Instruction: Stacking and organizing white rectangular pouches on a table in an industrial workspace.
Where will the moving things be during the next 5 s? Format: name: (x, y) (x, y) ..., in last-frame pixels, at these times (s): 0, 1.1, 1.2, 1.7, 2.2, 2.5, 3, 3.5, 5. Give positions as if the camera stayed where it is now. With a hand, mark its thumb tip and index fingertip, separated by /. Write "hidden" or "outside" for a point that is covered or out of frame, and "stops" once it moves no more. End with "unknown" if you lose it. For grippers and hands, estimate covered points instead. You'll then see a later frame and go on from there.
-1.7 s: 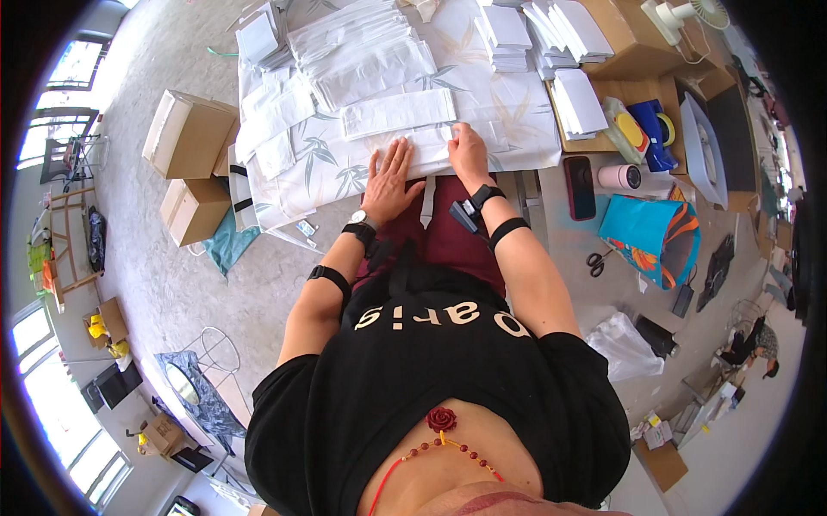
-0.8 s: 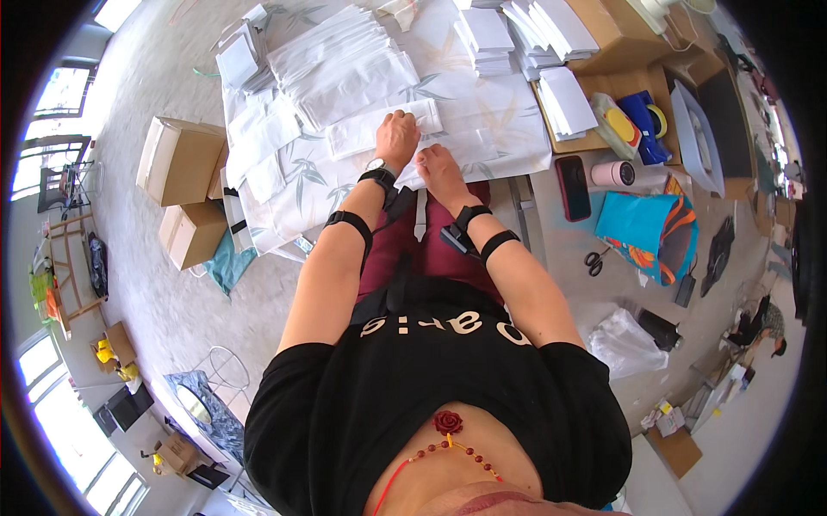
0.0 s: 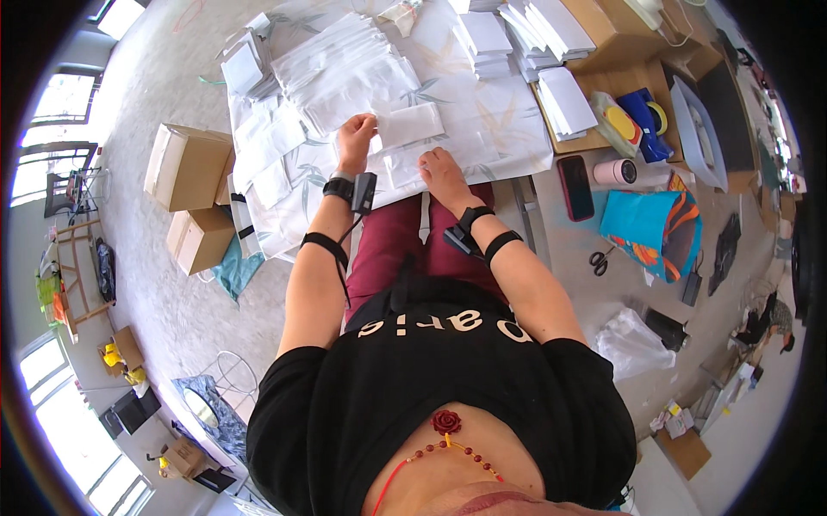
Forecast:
white rectangular pouch: (385, 128) (348, 187) (346, 189) (351, 186) (353, 184) (355, 183) (351, 185) (378, 173) (383, 175)
left hand: (372, 117)/(377, 118) (381, 184)/(375, 180) (383, 189)/(377, 182) (384, 179)/(382, 174) (381, 174)/(381, 171) (381, 176)/(381, 174) (377, 174)/(376, 173) (364, 171)/(363, 171) (301, 205)/(281, 206)
right hand: (423, 170)/(422, 164) (393, 167)/(398, 167) (394, 168)/(400, 166) (394, 161)/(392, 166) (391, 172)/(390, 167) (389, 172)/(386, 164) (383, 174)/(384, 169) (399, 166)/(401, 165) (438, 160)/(444, 153)

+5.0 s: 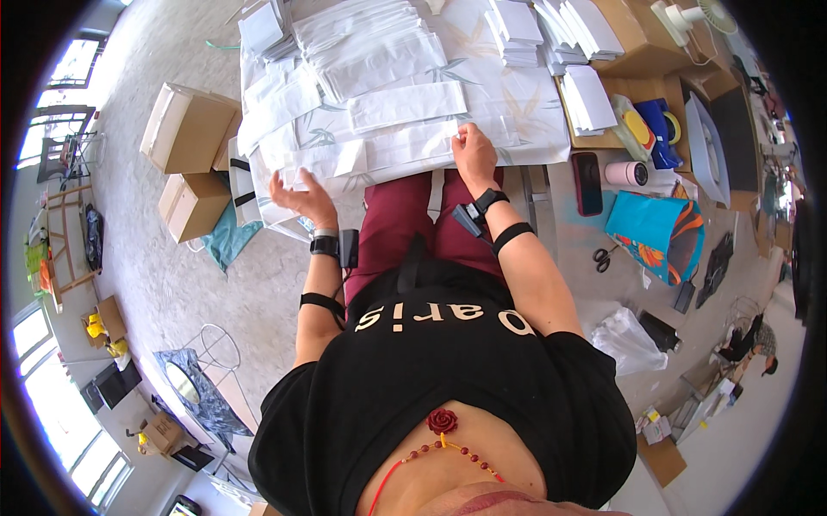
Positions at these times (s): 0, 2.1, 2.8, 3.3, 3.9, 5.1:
left hand: (305, 172)/(283, 172) (439, 175)/(430, 138) (439, 177)/(430, 138) (448, 149)/(444, 126) (455, 149)/(450, 124) (430, 133)/(426, 128)
right hand: (452, 138)/(459, 132) (456, 139)/(467, 129) (463, 130)/(462, 121) (509, 135)/(520, 131) (507, 132)/(516, 125) (446, 130)/(450, 124)

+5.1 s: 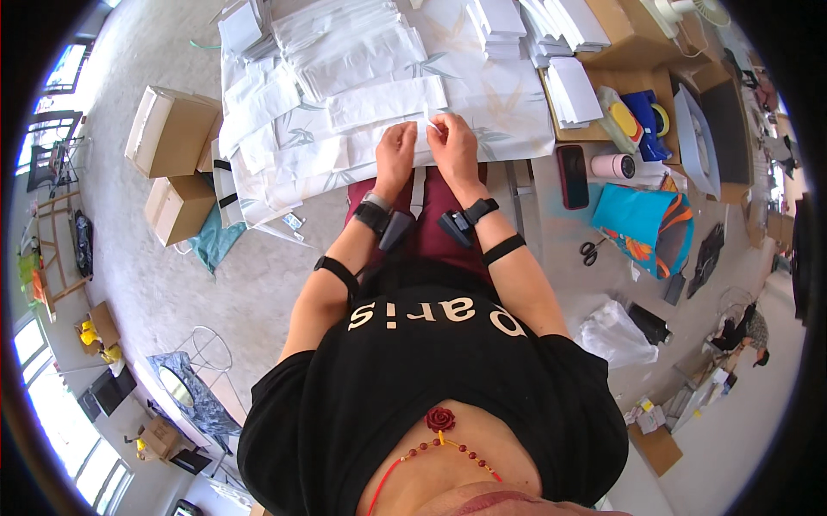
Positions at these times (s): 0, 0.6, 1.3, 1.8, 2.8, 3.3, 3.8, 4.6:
white rectangular pouch: (366, 147) (405, 138) (399, 139) (398, 140) (394, 140) (370, 144) (345, 150) (372, 117)
left hand: (415, 129)/(412, 125) (400, 133)/(400, 140) (397, 141)/(394, 144) (396, 141)/(391, 147) (389, 153)/(394, 132) (312, 168)/(297, 164) (285, 162)/(277, 164) (367, 156)/(327, 141)
right hand: (431, 127)/(435, 120) (459, 129)/(462, 124) (444, 131)/(444, 120) (444, 135)/(443, 120) (446, 148)/(441, 119) (447, 147)/(444, 117) (402, 133)/(404, 113) (398, 92)/(404, 90)

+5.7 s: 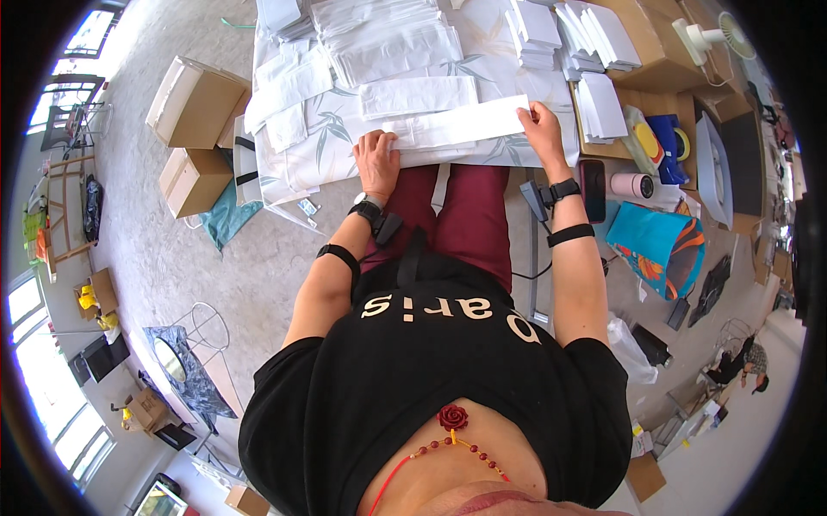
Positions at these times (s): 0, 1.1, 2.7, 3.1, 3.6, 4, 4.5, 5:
white rectangular pouch: (459, 124) (456, 131) (458, 133) (453, 133) (462, 131) (467, 130) (475, 130) (461, 131)
left hand: (393, 152)/(395, 138) (394, 152)/(395, 139) (389, 150)/(387, 141) (370, 140)/(365, 144) (378, 131)/(388, 127) (389, 130)/(397, 128) (421, 125)/(428, 126) (393, 121)/(406, 118)
right hand: (518, 110)/(521, 112) (521, 123)/(525, 122) (424, 142)/(423, 125) (425, 145)/(422, 124) (421, 149)/(416, 124) (420, 149)/(415, 123) (426, 157)/(444, 117) (467, 132)/(477, 115)

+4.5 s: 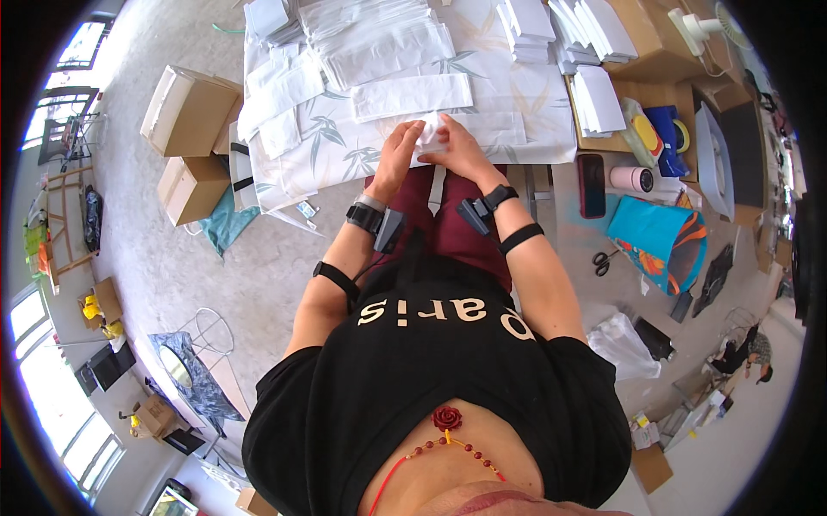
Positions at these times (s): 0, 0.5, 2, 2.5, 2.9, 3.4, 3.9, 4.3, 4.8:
white rectangular pouch: (470, 130) (457, 131) (492, 130) stops
white rectangular pouch: (411, 95) (411, 95) (411, 95) (403, 95) (405, 94) (408, 94) (403, 92) (351, 105) (373, 144)
left hand: (416, 126)/(423, 126) (387, 122)/(401, 118) (444, 101)/(446, 93) (445, 94)/(440, 92) (443, 93)/(439, 90) (448, 96)/(444, 95) (369, 76)/(372, 74) (335, 94)/(333, 85) (420, 133)/(417, 130)
right hand: (423, 158)/(439, 116) (463, 131)/(473, 112) (445, 135)/(443, 130) (442, 138)/(441, 132) (442, 139)/(441, 133) (444, 141)/(442, 133) (439, 140)/(439, 131) stops

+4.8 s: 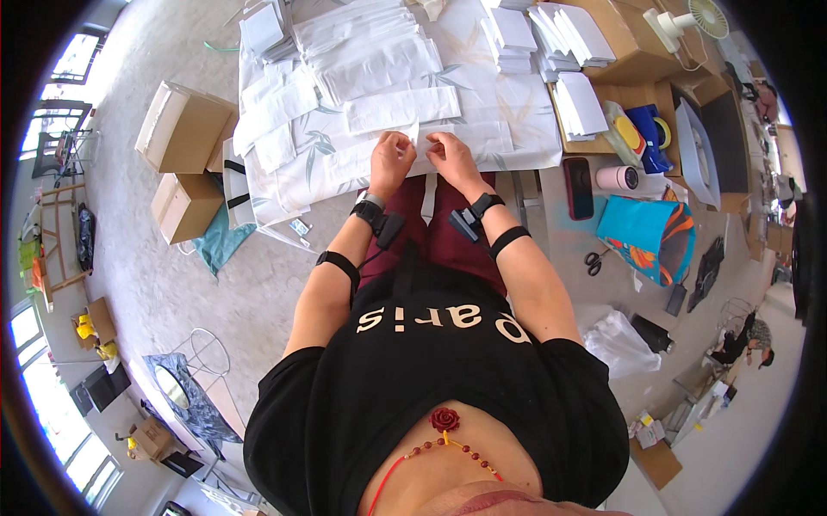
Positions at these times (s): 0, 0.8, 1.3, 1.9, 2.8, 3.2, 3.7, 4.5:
white rectangular pouch: (366, 156) (367, 156) (391, 150) (398, 145) (398, 146) (384, 156) (394, 149) (397, 147)
left hand: (409, 146)/(407, 143) (406, 144)/(402, 141) (385, 153)/(378, 143) (382, 135)/(383, 136) (362, 145)/(359, 141) (330, 173)/(317, 176) (348, 160)/(336, 159) (348, 154)/(338, 152)
right hand: (428, 153)/(428, 138) (430, 149)/(433, 145) (431, 151)/(434, 150) (430, 150)/(432, 148) (430, 153)/(431, 152) (435, 151)/(440, 155) (446, 150)/(448, 155) (450, 151)/(454, 156)

